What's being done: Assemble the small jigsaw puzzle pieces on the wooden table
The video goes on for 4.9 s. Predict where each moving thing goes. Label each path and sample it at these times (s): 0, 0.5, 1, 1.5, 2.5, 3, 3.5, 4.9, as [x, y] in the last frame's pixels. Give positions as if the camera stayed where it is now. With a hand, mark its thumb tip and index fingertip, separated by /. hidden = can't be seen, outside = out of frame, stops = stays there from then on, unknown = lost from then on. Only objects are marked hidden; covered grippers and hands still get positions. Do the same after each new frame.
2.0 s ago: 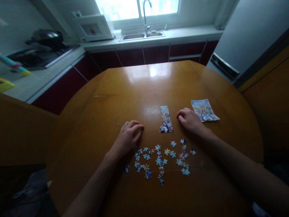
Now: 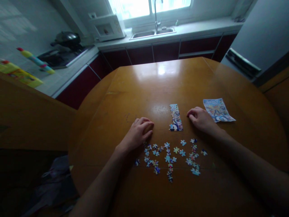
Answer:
blue and purple jigsaw piece: [152, 162] [152, 162] [152, 162] [152, 162] [164, 136] [166, 134] [166, 137] [172, 123]
left hand: [152, 131]/[155, 125] [148, 135]/[145, 134] [148, 132]/[144, 134] [149, 129]/[149, 131] [162, 137]/[163, 135] [164, 136]/[164, 134] [165, 140]/[165, 137] [171, 124]/[172, 124]
right hand: [190, 115]/[187, 117] [190, 115]/[188, 117] [188, 117]/[185, 118] [153, 163]/[156, 164] [167, 136]/[166, 136] [165, 135]/[165, 135] [167, 138]/[168, 131] [181, 123]/[177, 125]

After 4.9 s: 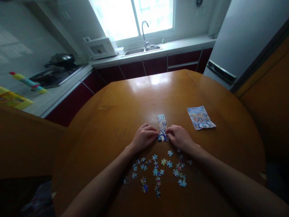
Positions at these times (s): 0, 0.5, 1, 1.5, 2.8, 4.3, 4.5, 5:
left hand: [158, 136]/[160, 136] [151, 133]/[158, 134] [154, 135]/[158, 136] [155, 135]/[159, 136] [153, 135]/[160, 135] [133, 132]/[137, 129] [134, 145]/[137, 144] [130, 157]/[130, 159]
right hand: [168, 134]/[165, 136] [168, 132]/[164, 132] [164, 137]/[159, 138] [165, 136]/[158, 137] [165, 136]/[160, 136] [172, 128]/[167, 128] [173, 126]/[168, 126] [173, 126]/[170, 126]

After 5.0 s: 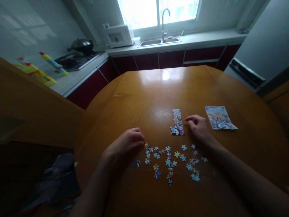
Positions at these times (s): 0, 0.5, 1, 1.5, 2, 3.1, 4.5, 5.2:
left hand: [144, 143]/[144, 145] [148, 138]/[150, 139] [150, 137]/[151, 138] [152, 138]/[154, 140] [151, 137]/[153, 138] stops
right hand: [189, 121]/[185, 121] [190, 121]/[185, 121] [191, 120]/[187, 119] [196, 159]/[194, 164] [194, 160]/[194, 163] [198, 136]/[193, 137] [197, 152]/[202, 153] [197, 152]/[198, 152]

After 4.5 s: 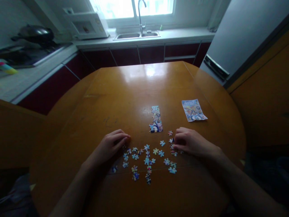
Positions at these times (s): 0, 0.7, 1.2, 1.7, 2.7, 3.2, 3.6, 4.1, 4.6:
pastel multicolored jigsaw piece: [173, 147] [173, 147] [164, 129] [154, 121] [151, 122] stops
left hand: [127, 139]/[130, 140] [127, 138]/[130, 140] [138, 138]/[142, 139] [142, 116]/[147, 118] [145, 123]/[149, 122] [146, 125]/[152, 124] stops
right hand: [174, 147]/[178, 147] [174, 147]/[175, 147] [166, 132]/[167, 132] [155, 123]/[155, 122] [152, 123]/[153, 123] [157, 120]/[154, 122] stops

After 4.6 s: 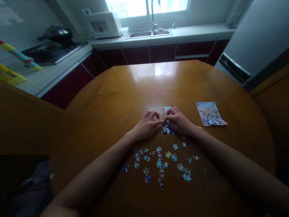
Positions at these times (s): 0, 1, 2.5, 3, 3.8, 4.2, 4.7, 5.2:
dark multicolored jigsaw piece: [161, 185] [161, 185] [158, 185] [158, 183] [165, 118] stops
left hand: [158, 124]/[164, 124] [155, 117]/[159, 116] [155, 118]/[160, 118] [156, 119]/[160, 118] [157, 118]/[160, 117] [159, 120]/[161, 117] [159, 122]/[162, 121] [158, 123]/[163, 123]
right hand: [169, 120]/[165, 124] [169, 183]/[165, 188] [162, 183]/[164, 186] [161, 182]/[165, 185] [168, 118]/[167, 118] [166, 121]/[165, 120] [168, 121]/[165, 122] [170, 120]/[164, 123]

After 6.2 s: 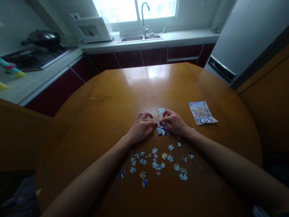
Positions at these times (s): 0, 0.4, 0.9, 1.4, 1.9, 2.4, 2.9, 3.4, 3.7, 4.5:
left hand: [155, 126]/[158, 125] [154, 126]/[158, 124] [155, 126]/[158, 125] [154, 125]/[158, 125] [150, 124]/[155, 121] [150, 122]/[154, 120] [151, 122]/[155, 121] stops
right hand: [164, 121]/[159, 124] [164, 122]/[159, 125] [164, 121]/[159, 124] [164, 122]/[159, 125] [165, 119]/[161, 121] [162, 167]/[163, 170] [158, 174]/[163, 176] [160, 186]/[165, 185] [149, 181]/[154, 181] [153, 181]/[157, 183]

